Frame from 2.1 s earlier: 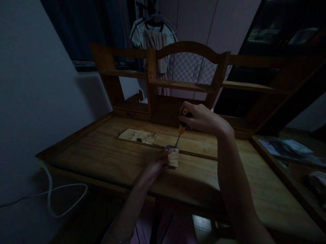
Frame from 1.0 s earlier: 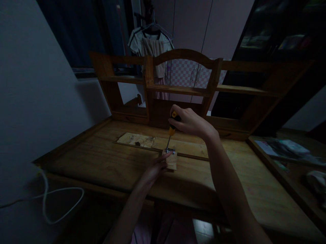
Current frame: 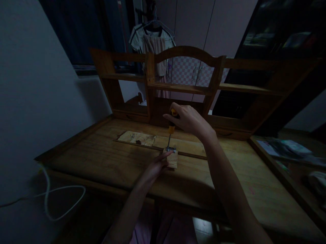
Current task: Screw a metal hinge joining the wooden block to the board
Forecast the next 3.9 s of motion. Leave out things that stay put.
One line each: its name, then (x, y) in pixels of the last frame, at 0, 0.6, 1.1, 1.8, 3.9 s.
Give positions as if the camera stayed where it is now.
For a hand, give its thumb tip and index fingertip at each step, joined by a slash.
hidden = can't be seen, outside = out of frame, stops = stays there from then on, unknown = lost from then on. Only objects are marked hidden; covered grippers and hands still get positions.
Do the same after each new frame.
yellow and black screwdriver: (172, 127) (170, 125) (170, 121) (167, 121) (224, 180)
left hand: (171, 163)/(174, 151) (173, 157)/(174, 150) (172, 157)/(173, 149) (172, 156)/(173, 148) (150, 146)/(153, 132)
right hand: (168, 117)/(171, 113) (166, 120)/(165, 111) (167, 115)/(165, 107) (165, 118)/(161, 103) (230, 194)/(232, 187)

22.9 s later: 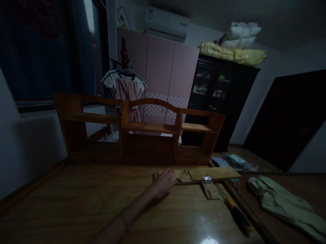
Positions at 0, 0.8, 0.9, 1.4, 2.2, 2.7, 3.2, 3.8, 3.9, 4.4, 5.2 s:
yellow and black screwdriver: (232, 206) (232, 206) (232, 205) (206, 185) (162, 153) (147, 161) (146, 163) stops
long wooden board with hinged block: (199, 176) (170, 182) (152, 184) (135, 184) (134, 184) (135, 184) stops
left hand: (177, 181)/(176, 174) (152, 192)/(153, 176) (131, 196)/(135, 179) (132, 179)/(134, 175) (143, 187)/(144, 187) stops

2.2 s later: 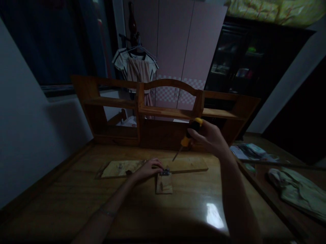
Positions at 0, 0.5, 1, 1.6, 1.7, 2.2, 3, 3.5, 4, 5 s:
yellow and black screwdriver: (186, 140) (168, 147) (168, 148) stops
right hand: (191, 132)/(193, 130) (168, 140)/(172, 139) (167, 141)/(171, 140) (163, 146)/(161, 138) (161, 144)/(161, 139) (164, 143)/(162, 140) (164, 144)/(161, 138) (163, 144)/(163, 139) (163, 142)/(163, 137) (163, 146)/(162, 137)

